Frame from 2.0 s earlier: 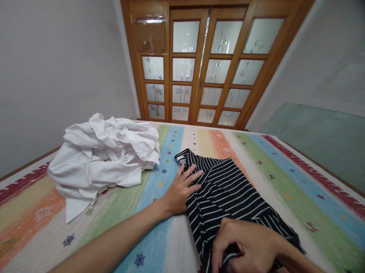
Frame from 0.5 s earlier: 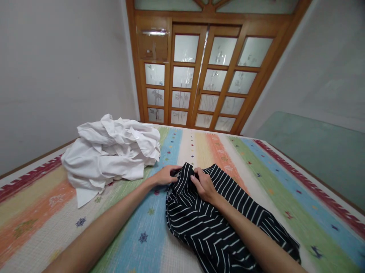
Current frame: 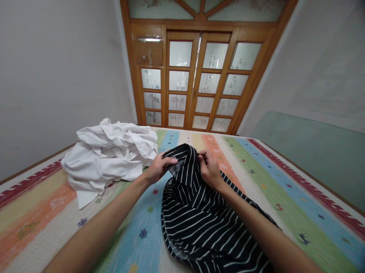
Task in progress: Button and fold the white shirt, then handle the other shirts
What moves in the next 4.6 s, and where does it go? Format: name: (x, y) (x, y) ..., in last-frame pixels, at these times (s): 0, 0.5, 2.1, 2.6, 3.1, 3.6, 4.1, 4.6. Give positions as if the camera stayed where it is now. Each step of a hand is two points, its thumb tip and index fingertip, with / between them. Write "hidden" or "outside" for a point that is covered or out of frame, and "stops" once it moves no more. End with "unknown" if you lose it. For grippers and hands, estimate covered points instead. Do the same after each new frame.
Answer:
black shirt with white stripes: (208, 216) (200, 220) (186, 204) (241, 149) (219, 157) (194, 204) (191, 201) (191, 203)
left hand: (177, 161)/(178, 158) (184, 164)/(185, 157) (166, 142)/(164, 151) (184, 30)/(170, 65) (164, 20)/(156, 34) (187, 152)/(187, 152) (190, 159)/(189, 158) (186, 159)/(188, 159)

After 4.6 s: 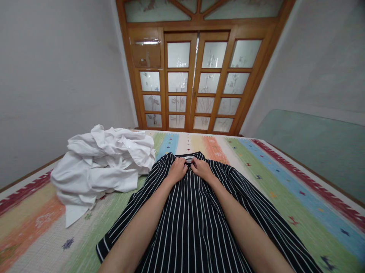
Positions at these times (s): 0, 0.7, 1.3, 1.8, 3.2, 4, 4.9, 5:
left hand: (185, 165)/(187, 164) (187, 163)/(187, 163) (186, 163)/(187, 164) (185, 163)/(186, 165) (182, 158)/(182, 158) (187, 168)/(189, 168) (195, 174)/(197, 173) (195, 174)/(197, 174)
right hand: (192, 165)/(190, 163) (189, 163)/(190, 163) (188, 165)/(191, 163) (189, 165)/(188, 165) (202, 157)/(200, 155) (193, 173)/(194, 173) (197, 169)/(197, 171) (198, 169)/(197, 170)

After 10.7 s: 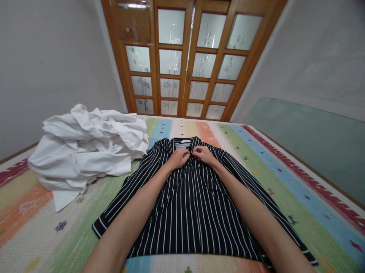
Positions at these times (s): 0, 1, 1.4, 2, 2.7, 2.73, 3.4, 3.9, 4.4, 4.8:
left hand: (188, 154)/(190, 158) (189, 154)/(191, 156) (188, 154)/(191, 156) (191, 156)/(190, 157) (185, 148)/(185, 152) (185, 148)/(184, 152) (192, 171)/(188, 170) (187, 164)/(186, 167) (190, 173)/(190, 171) (188, 169)/(191, 169)
right hand: (193, 154)/(194, 155) (192, 153)/(194, 155) (193, 153)/(194, 156) (191, 154)/(192, 156) (199, 147)/(202, 150) (199, 147)/(202, 150) (194, 154)/(197, 157) (189, 164)/(195, 170) (193, 167)/(195, 171) (193, 168)/(195, 169)

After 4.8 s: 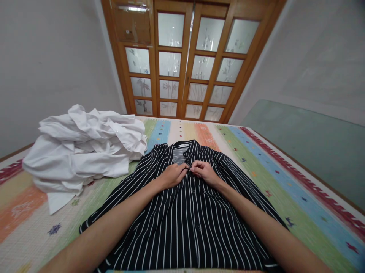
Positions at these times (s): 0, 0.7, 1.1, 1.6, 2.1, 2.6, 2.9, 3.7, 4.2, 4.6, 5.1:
black shirt with white stripes: (188, 199) (188, 198) (187, 198) (187, 196) (187, 190) (189, 191) stops
left hand: (186, 170)/(189, 170) (188, 174)/(190, 175) (187, 170)/(189, 171) (178, 160)/(181, 162) (171, 159)/(174, 157) (189, 177)/(192, 172) (194, 183)/(195, 179) (191, 180)/(193, 183) (191, 180)/(191, 182) (191, 180)/(192, 182) (189, 180)/(189, 183)
right hand: (191, 169)/(193, 171) (195, 171)/(196, 174) (200, 166)/(201, 169) (204, 163)/(208, 167) (195, 157)/(197, 166) (193, 174)/(195, 178) (195, 176)/(197, 178) (194, 177)/(197, 180) (194, 180)/(195, 183) (196, 179)/(196, 182) (192, 179)/(193, 182)

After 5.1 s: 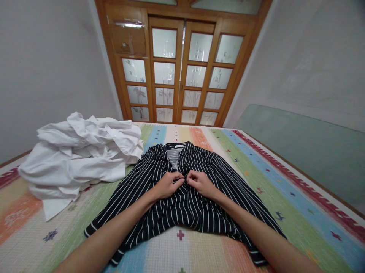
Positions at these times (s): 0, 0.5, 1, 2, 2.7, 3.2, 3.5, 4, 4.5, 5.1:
black shirt with white stripes: (185, 193) (184, 193) (182, 192) (183, 191) (179, 193) (186, 187) (186, 187) (187, 186) (189, 187) (186, 185)
left hand: (185, 180)/(185, 184) (184, 181)/(184, 186) (184, 179)/(185, 185) (185, 178)/(181, 185) (171, 169)/(171, 177) (186, 214)/(186, 205) (187, 212)/(189, 208) (189, 212)/(191, 212) (188, 206)/(190, 208) (159, 180)/(161, 182)
right hand: (187, 179)/(188, 183) (186, 181)/(188, 184) (185, 182)/(186, 183) (188, 181)/(189, 181) (186, 187)/(183, 184) (185, 202)/(187, 207) (190, 207)/(188, 205) (190, 206)/(187, 204) (190, 210)/(190, 201) (218, 180)/(215, 179)

